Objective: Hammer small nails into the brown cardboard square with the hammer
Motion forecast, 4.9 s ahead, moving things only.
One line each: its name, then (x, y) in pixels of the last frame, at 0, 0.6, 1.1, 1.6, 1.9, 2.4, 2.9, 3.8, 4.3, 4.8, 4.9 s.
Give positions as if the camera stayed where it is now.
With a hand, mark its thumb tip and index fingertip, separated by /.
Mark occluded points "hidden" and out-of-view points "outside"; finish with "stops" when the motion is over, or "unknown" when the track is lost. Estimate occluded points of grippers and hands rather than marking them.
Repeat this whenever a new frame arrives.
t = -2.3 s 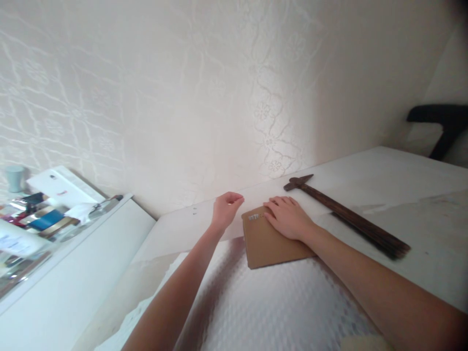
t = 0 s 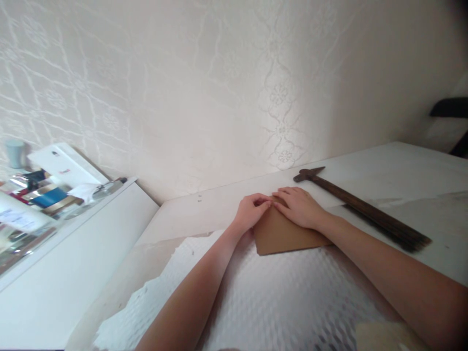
hammer with dark wooden handle: (355, 203) (355, 203) (355, 203) (355, 203) (355, 203) (355, 203) (355, 203) (346, 186) (326, 186) stops
left hand: (269, 203)/(272, 202) (268, 201)/(272, 202) (269, 200)/(272, 201) (270, 203)/(272, 201) (269, 202)/(271, 200) (269, 202)/(271, 201) (270, 203)/(272, 202) (265, 195)/(271, 202) (259, 189)/(268, 197) stops
right hand: (274, 202)/(272, 196) (274, 203)/(273, 196) (274, 202)/(272, 196) (274, 202)/(272, 197) (274, 202)/(272, 196) (274, 202)/(272, 196) (275, 201)/(273, 194) (316, 174)/(309, 161) (299, 187)/(283, 177) (300, 188)/(283, 179) (301, 189)/(283, 181)

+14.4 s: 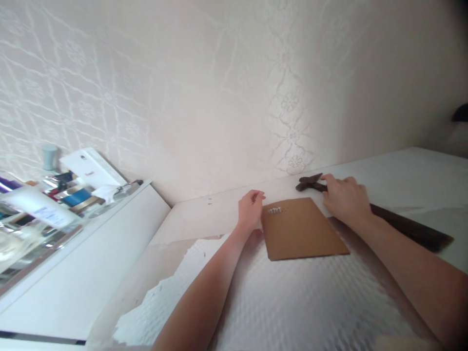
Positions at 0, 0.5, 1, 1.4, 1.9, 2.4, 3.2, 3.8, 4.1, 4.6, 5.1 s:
hammer with dark wooden handle: (364, 207) (365, 207) (365, 207) (365, 207) (365, 207) (365, 207) (364, 205) (353, 181) (346, 174) (333, 196) (341, 199)
small metal nail: (210, 204) (210, 204) (233, 195) (253, 188) (284, 206) (286, 207) (285, 207) (281, 208) (278, 209) stops
right hand: (325, 189)/(319, 180) (312, 191)/(304, 185) (307, 193)/(302, 186) (306, 193)/(302, 188) (305, 193)/(301, 187) (306, 194)/(301, 187) (325, 187)/(326, 179) (330, 172)/(331, 151) (331, 168)/(329, 154) (310, 190)/(298, 175) (313, 196)/(297, 184)

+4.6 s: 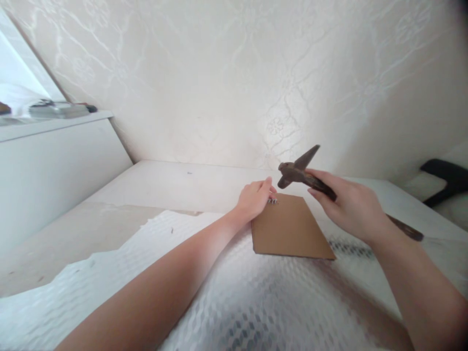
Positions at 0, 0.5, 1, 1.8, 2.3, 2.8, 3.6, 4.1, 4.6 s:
left hand: (271, 178)/(277, 194) (271, 177)/(277, 194) (271, 177)/(277, 194) (271, 178)/(277, 194) (271, 177)/(277, 194) (271, 177)/(276, 194) (271, 177)/(276, 195) (274, 194)/(277, 195) (274, 200)/(278, 197)
right hand: (313, 190)/(304, 171) (310, 196)/(296, 180) stops

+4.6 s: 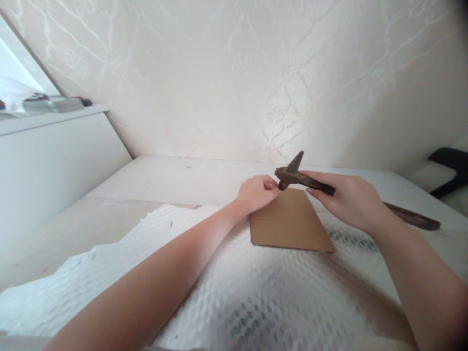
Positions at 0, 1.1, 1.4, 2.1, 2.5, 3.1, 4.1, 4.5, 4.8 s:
hammer with dark wooden handle: (353, 197) (355, 192) (352, 199) (377, 206) (364, 212) (358, 213) (361, 220) stops
small metal nail: (189, 167) (189, 167) (189, 167) (189, 167) hidden hidden (302, 181) (294, 179) (296, 179)
left hand: (274, 193)/(278, 190) (270, 187)/(277, 189) (271, 188)/(278, 189) (245, 171)/(251, 170) (185, 162)/(185, 158) (187, 166)/(185, 168) (299, 176)/(292, 184) (285, 182)/(285, 186) (268, 180)/(273, 180)
right hand: (313, 189)/(297, 173) (315, 182)/(306, 165) (312, 186)/(303, 171) (331, 178)/(327, 169) (322, 183)/(322, 175) (320, 188)/(318, 188) (289, 182)/(288, 183) (289, 185)/(283, 184) (293, 183)/(283, 182)

